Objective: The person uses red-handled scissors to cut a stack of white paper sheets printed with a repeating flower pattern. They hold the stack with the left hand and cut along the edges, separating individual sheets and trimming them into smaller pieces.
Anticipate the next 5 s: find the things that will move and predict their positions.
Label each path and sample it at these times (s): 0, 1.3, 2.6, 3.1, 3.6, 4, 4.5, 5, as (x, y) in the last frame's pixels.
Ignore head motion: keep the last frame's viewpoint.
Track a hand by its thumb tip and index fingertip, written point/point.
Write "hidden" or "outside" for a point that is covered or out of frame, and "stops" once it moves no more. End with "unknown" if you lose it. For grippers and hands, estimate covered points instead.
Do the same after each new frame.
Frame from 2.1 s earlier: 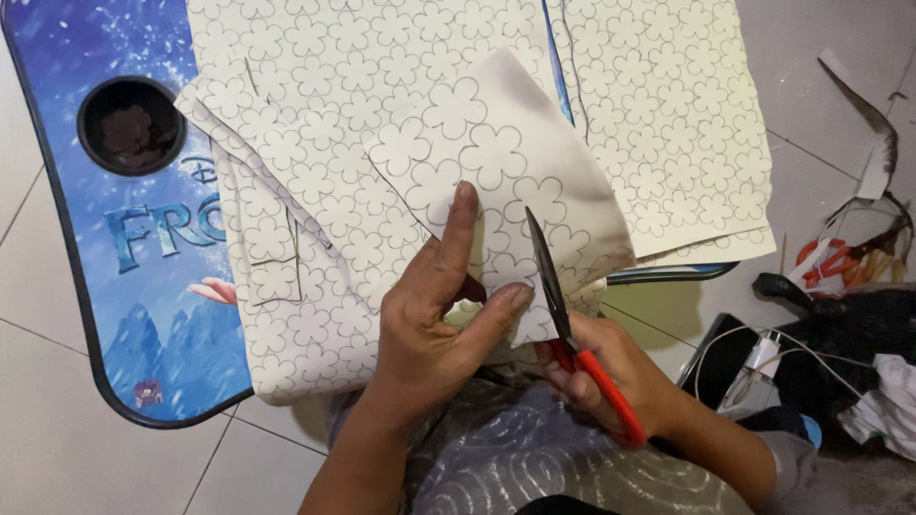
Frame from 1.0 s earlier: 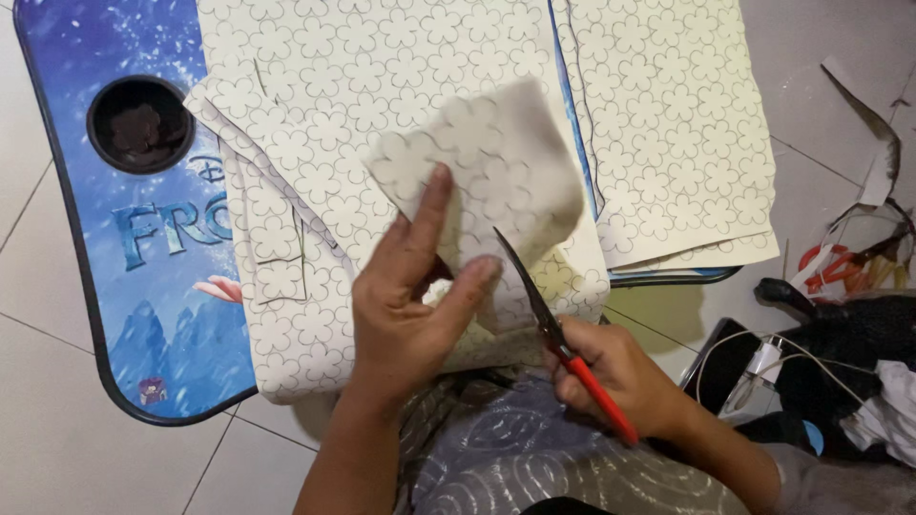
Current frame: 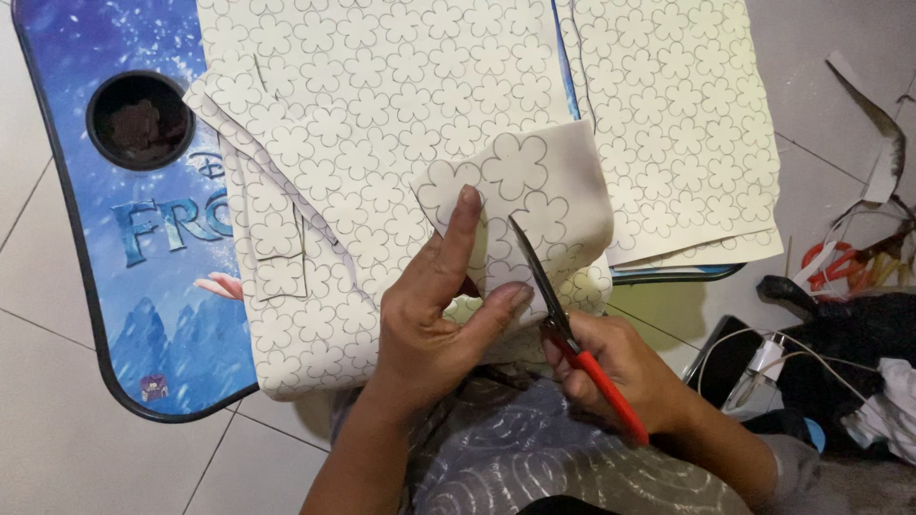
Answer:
red-handled scissors: (565, 336) (558, 323) (556, 301) (542, 291) (599, 248) (585, 219) (567, 217) (594, 194)
long flower-patterned paper strip: (479, 240) (496, 252) (509, 251) (488, 249) (420, 204) (432, 233) (432, 233) (418, 210)
flower-patterned paper piece with brown back: (558, 200) (565, 217) (557, 181) (472, 149) (484, 195) stops
left hand: (526, 295)/(469, 192) (525, 277)/(475, 195) (531, 285)/(490, 200) (504, 258)/(463, 179) (476, 242)/(460, 216) (407, 225)/(374, 187) (414, 181)/(368, 137) (384, 173)/(365, 148)
right hand: (579, 381)/(562, 367) (568, 361)/(538, 352) (554, 338)/(520, 307) (540, 327)/(530, 323) (568, 292)/(593, 275) (541, 261)/(597, 231) (554, 260)/(588, 225) (572, 237)/(606, 210)

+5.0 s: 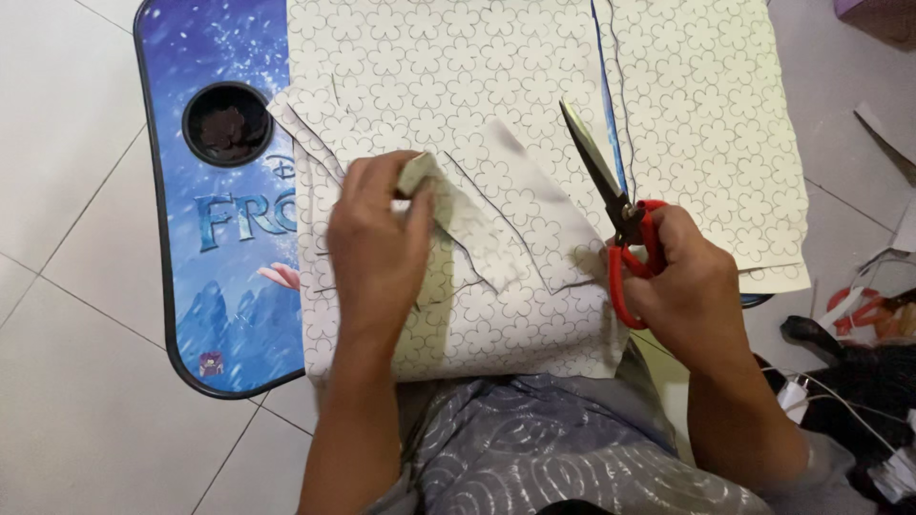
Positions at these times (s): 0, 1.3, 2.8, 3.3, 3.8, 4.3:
red-handled scissors: (625, 220) (651, 288) (607, 312) (601, 299) (591, 307) (585, 317)
long flower-patterned paper strip: (461, 222) (359, 126) stops
flower-patterned paper piece with brown back: (527, 207) (489, 133) (530, 268) (430, 173) (420, 158) (445, 165)
left hand: (430, 186)/(415, 163) (494, 192)/(435, 114) (544, 255)/(548, 258) (495, 192)/(446, 137) (472, 190)/(353, 135) (485, 200)/(361, 144)
right hand: (602, 259)/(636, 236) (659, 343)/(603, 309) (598, 344)/(570, 296) (597, 348)/(566, 302) (602, 355)/(553, 320) (591, 378)/(551, 318)

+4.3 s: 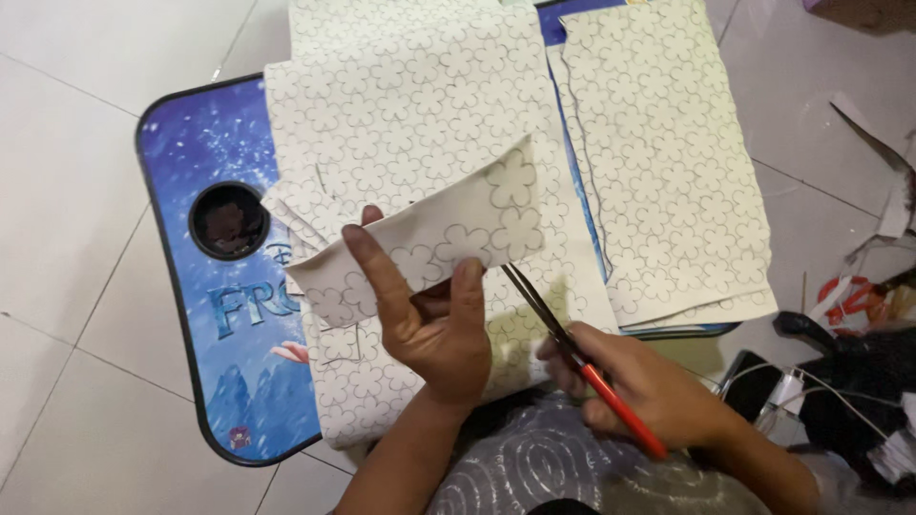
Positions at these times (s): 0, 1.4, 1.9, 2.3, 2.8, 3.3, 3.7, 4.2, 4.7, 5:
red-handled scissors: (572, 353) (548, 305) (549, 302) (543, 301) (614, 239) (639, 223) (590, 332) (571, 337) stops
flower-patterned paper piece with brown back: (426, 243) (465, 252) (466, 259) (439, 265) (493, 271) (501, 241) (374, 196) (460, 215) (469, 215) (468, 213)
left hand: (467, 266)/(349, 233) (499, 275)/(412, 231) (503, 282)/(416, 239) (488, 280)/(403, 238) (520, 291)/(492, 238) (525, 288)/(515, 249) (434, 246)/(394, 196) (506, 284)/(435, 188) (516, 282)/(446, 184) (517, 282)/(447, 182)
right hand: (580, 415)/(543, 353) (567, 374)/(525, 332) (569, 363)/(524, 330) (552, 345)/(537, 347) (547, 288)/(563, 260) (564, 263)/(570, 253) (601, 375)/(563, 344) (571, 383)/(547, 345) (580, 385)/(579, 374) (582, 381)/(588, 377)

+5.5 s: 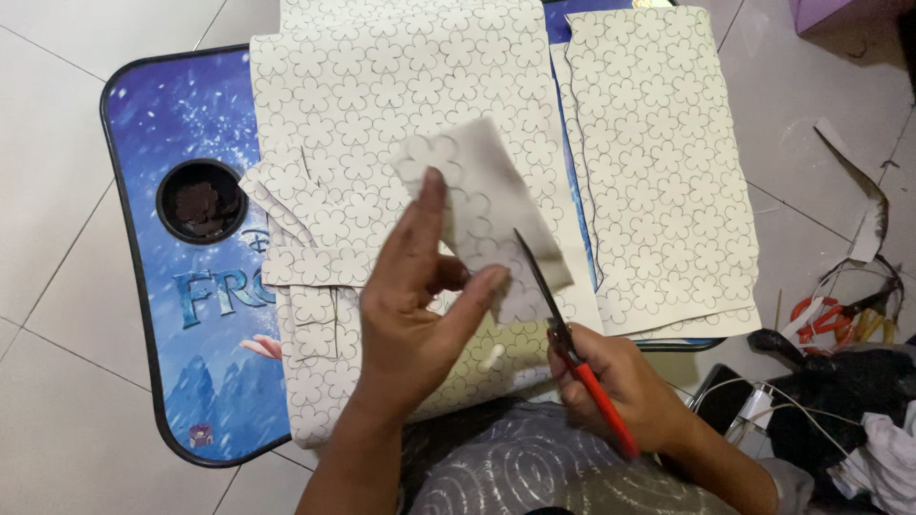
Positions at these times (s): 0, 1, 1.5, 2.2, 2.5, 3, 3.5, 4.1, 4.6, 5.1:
red-handled scissors: (564, 340) (574, 342) (568, 337) (575, 319) (572, 313) (678, 237) (634, 277) (548, 344) (548, 338) (544, 320)
flower-patterned paper piece with brown back: (484, 222) (504, 240) (515, 255) (535, 272) (526, 273) (505, 262) (451, 238) (475, 260) (491, 265) (502, 273)
left hand: (501, 274)/(432, 177) (525, 299)/(471, 198) (511, 278)/(477, 205) (535, 301)/(507, 225) (524, 290)/(506, 227) (485, 268)/(385, 185) (440, 258)/(415, 227) (483, 294)/(466, 260) (495, 290)/(477, 260) (504, 298)/(489, 265)
right hand: (562, 387)/(565, 377) (565, 376)/(562, 369) (562, 369)/(547, 356) (569, 353)/(530, 312) (576, 347)/(530, 321) (584, 280)/(604, 253) (611, 271)/(584, 286) (551, 406)/(520, 357) (557, 391)/(533, 362) (562, 379)/(525, 350)

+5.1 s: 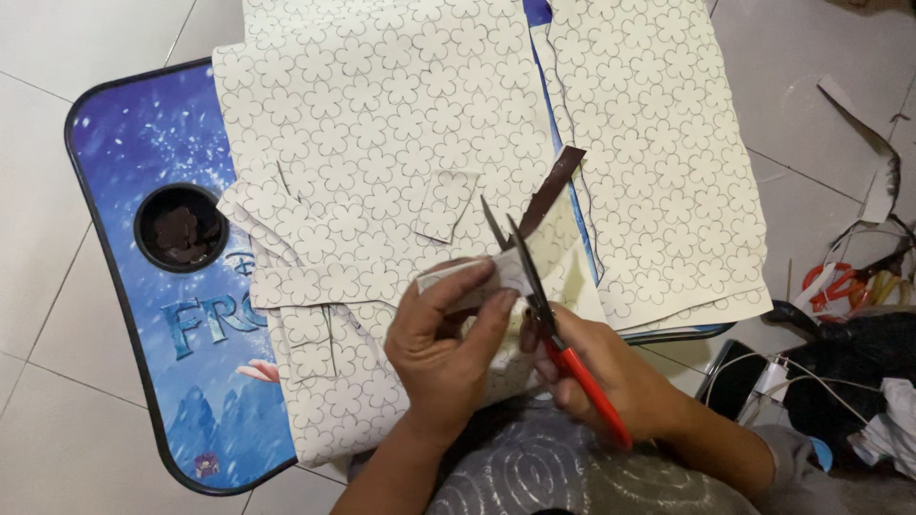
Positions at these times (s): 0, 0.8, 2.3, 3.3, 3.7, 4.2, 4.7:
flower-patterned paper piece with brown back: (498, 275) (501, 272) (497, 252) (503, 237) (507, 238) (512, 240) (515, 242)
left hand: (503, 300)/(484, 268) (509, 300)/(485, 261) (486, 277)/(469, 237) (498, 287)/(458, 244) (502, 290)/(466, 265) (509, 294)/(472, 266) (510, 295)/(474, 267)
right hand: (567, 385)/(529, 349) (564, 379)/(538, 356) (551, 373)/(513, 335) (555, 384)/(515, 335) (558, 386)/(516, 336) (561, 389)/(514, 328) (570, 391)/(515, 328)

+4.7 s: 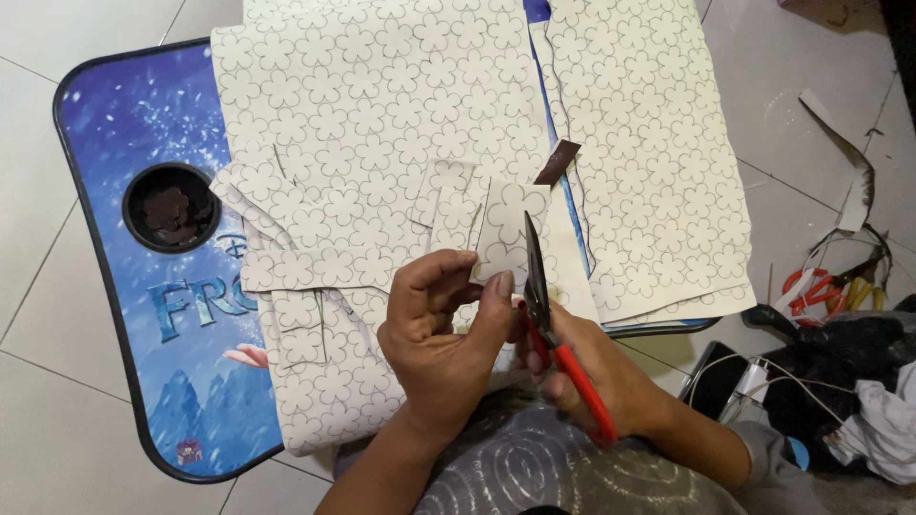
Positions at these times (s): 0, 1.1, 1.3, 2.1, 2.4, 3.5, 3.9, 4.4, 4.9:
flower-patterned paper piece with brown back: (510, 232) (495, 264) (495, 264) (500, 261) (500, 267) (507, 265) (505, 265) (503, 266) (511, 261)
left hand: (504, 284)/(468, 256) (490, 280)/(478, 249) (490, 278)/(478, 247) (491, 274)/(481, 245) (497, 285)/(481, 256) (527, 304)/(516, 290) (533, 304)/(526, 285) (533, 305)/(525, 283) (529, 292)/(518, 273)
right hand: (562, 378)/(507, 321) (557, 383)/(536, 358) (560, 385)/(537, 361) (569, 385)/(525, 360) (564, 381)/(523, 353) (582, 391)/(533, 355) (572, 384)/(535, 347) stops

